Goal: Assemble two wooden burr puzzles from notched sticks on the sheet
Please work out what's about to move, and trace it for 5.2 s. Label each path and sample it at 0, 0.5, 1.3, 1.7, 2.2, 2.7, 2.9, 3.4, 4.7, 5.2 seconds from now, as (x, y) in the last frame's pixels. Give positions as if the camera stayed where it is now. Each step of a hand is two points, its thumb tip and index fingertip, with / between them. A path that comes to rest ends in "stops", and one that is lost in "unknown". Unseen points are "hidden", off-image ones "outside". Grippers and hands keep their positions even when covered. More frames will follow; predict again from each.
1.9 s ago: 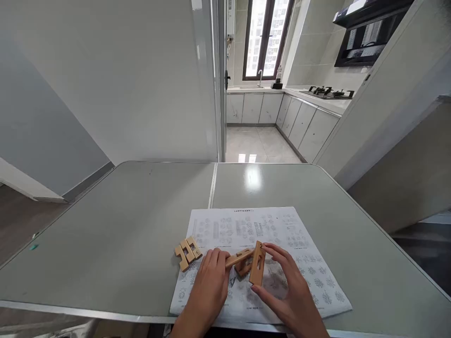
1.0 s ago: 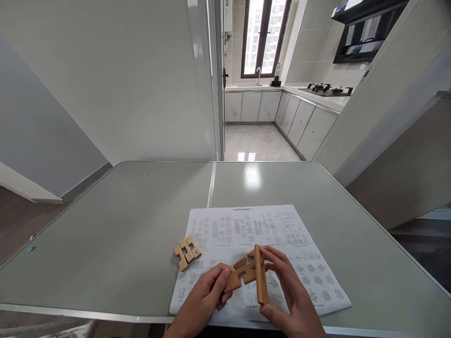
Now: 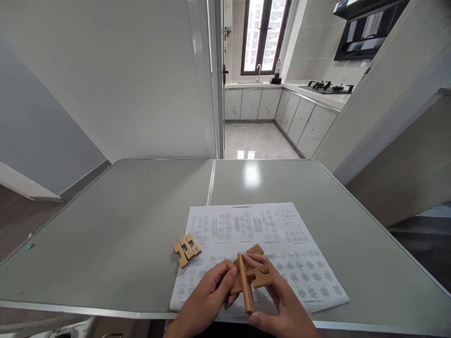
brown notched wooden plate marked 3: (254, 277) (255, 279) (232, 259) (222, 251) (221, 250) (220, 251) (223, 257) (221, 258) (226, 267) (228, 266)
brown slotted wooden plate marked 2: (245, 283) (245, 285) (240, 291) (220, 259) (220, 259) (219, 261) (222, 265) (220, 265) (231, 277) (230, 277)
brown notched wooden plate: (252, 254) (252, 254) (252, 254) (246, 260) (255, 256) (243, 265) (243, 265) (241, 266) (228, 280) (225, 284)
right hand: (251, 318)/(244, 259) (252, 321)/(243, 264) (246, 333)/(241, 266) (257, 264)/(250, 247) (261, 259)/(258, 267) (252, 277)/(244, 286) (251, 281)/(240, 282) (246, 286)/(236, 281) (234, 296)/(222, 306) (230, 297)/(215, 309)

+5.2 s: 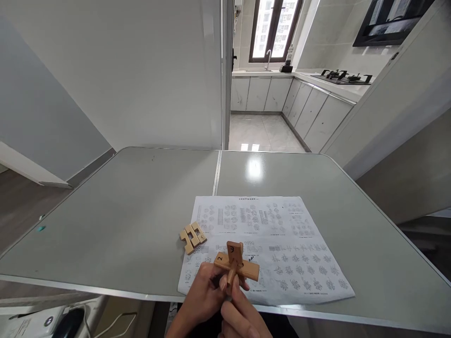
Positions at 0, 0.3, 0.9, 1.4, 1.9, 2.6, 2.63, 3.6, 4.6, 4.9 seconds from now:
brown notched wooden plate marked 3: (235, 255) (233, 258) (237, 261) (266, 232) (301, 211) (302, 214) stops
brown slotted wooden plate marked 2: (237, 266) (237, 267) (238, 268) (271, 237) (305, 215) stops
brown notched wooden plate: (233, 272) (232, 273) (237, 266) (270, 238) (305, 216) stops
left hand: (243, 280)/(248, 299) (243, 280)/(244, 304) (235, 280)/(239, 287) (240, 274)/(241, 256) (240, 272)/(242, 259) (240, 271)/(243, 261) (240, 271)/(244, 261) (205, 242)/(196, 224) (201, 242)/(192, 223) (202, 244)/(194, 223)
right hand: (237, 285)/(221, 296) (235, 287)/(222, 301) (236, 281)/(242, 316) (276, 247)/(275, 265) (302, 218)/(307, 222) (300, 230)/(298, 237) (297, 233)/(296, 242) (267, 264)/(266, 273) (265, 263)/(265, 272) (255, 259)/(255, 268)

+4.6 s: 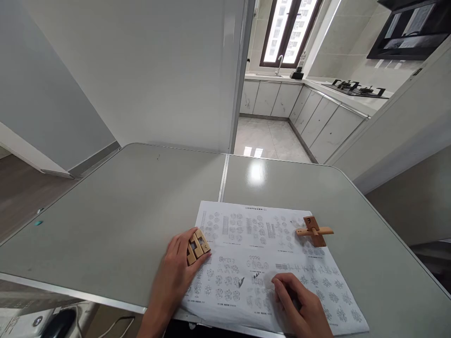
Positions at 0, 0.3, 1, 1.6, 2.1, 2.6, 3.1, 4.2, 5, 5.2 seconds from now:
pale notched wooden stick with number: (203, 240) (204, 242) (247, 241) (249, 234) (251, 237) (250, 236) (251, 230) (250, 218) (245, 221) (244, 222)
pale notched wooden stick: (190, 252) (191, 255) (227, 255) (224, 252) (223, 251) (203, 236) (229, 210) (238, 212) (245, 215) (245, 216)
pale notched wooden stick: (197, 245) (197, 248) (234, 249) (231, 248) stops
left hand: (205, 251)/(197, 230) (206, 254)/(199, 231) (242, 266)/(243, 233) (238, 265)/(236, 232) (233, 266)/(227, 230) (196, 223)/(213, 239) (231, 200)/(238, 212) (245, 219)/(247, 209) (247, 229)/(250, 210) (247, 230)/(250, 212)
right hand: (274, 283)/(272, 292) (265, 279)/(263, 287) (243, 236)/(249, 249) (251, 228)/(238, 229) (251, 228)/(239, 225) (250, 228)/(238, 225) (254, 224)/(242, 219) (253, 228)/(247, 223) stops

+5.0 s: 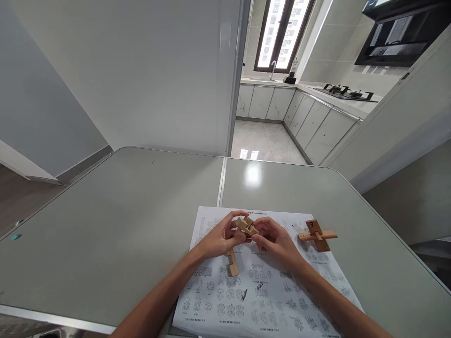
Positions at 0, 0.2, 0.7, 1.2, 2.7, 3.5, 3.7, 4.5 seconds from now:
pale notched wooden stick with number: (247, 228) (246, 229) (249, 230) (248, 229) (246, 227) (246, 228) (246, 228) (230, 210)
pale notched wooden stick: (248, 223) (248, 224) (244, 231) (242, 233) (249, 234) (248, 233) (248, 233) (232, 212)
left hand: (250, 237)/(252, 216) (251, 238)/(252, 217) (245, 222)/(251, 220) (246, 223)/(256, 222) (257, 250)/(255, 222) (258, 250)/(255, 224) (258, 251)/(255, 224) (243, 221)/(234, 205)
right hand: (253, 235)/(253, 229) (252, 235)/(253, 229) (251, 236)/(254, 231) (251, 235)/(254, 230) (257, 226)/(254, 226) (257, 226)/(254, 227) (257, 227)/(254, 228) (241, 279)/(234, 247)

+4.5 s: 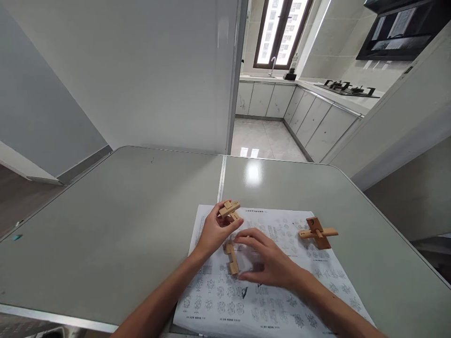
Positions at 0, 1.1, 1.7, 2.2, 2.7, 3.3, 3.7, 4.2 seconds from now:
pale notched wooden stick with number: (229, 208) (239, 217) (243, 223) (246, 225) (247, 227) (245, 224) (246, 228) (247, 230)
pale notched wooden stick: (231, 210) (243, 222) (247, 228) (249, 230) (248, 230) stops
pale notched wooden stick: (232, 258) hidden (254, 229) (252, 233) stops
left hand: (242, 219)/(233, 203) (251, 235)/(241, 209) (255, 243)/(250, 215) (255, 244)/(253, 218) (255, 245)/(255, 220) (256, 245)/(253, 214) (258, 250)/(257, 218) (257, 252)/(258, 219)

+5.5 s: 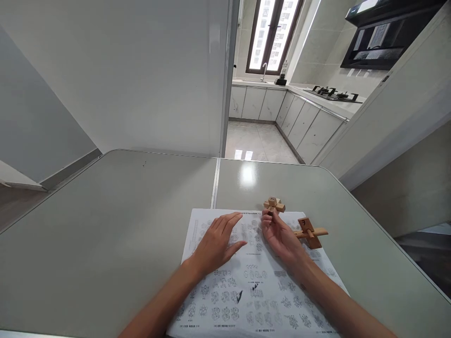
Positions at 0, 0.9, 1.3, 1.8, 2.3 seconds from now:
pale notched wooden stick with number: (274, 206) (285, 205) stops
pale notched wooden stick: (273, 207) (285, 206) stops
pale notched wooden stick: (273, 207) (285, 207) stops
left hand: (245, 243)/(246, 216) (236, 235)/(240, 214) stops
right hand: (272, 209)/(271, 210) (283, 205)/(280, 209) (258, 217)/(256, 224) (241, 240)/(244, 251) (241, 239)/(243, 250)

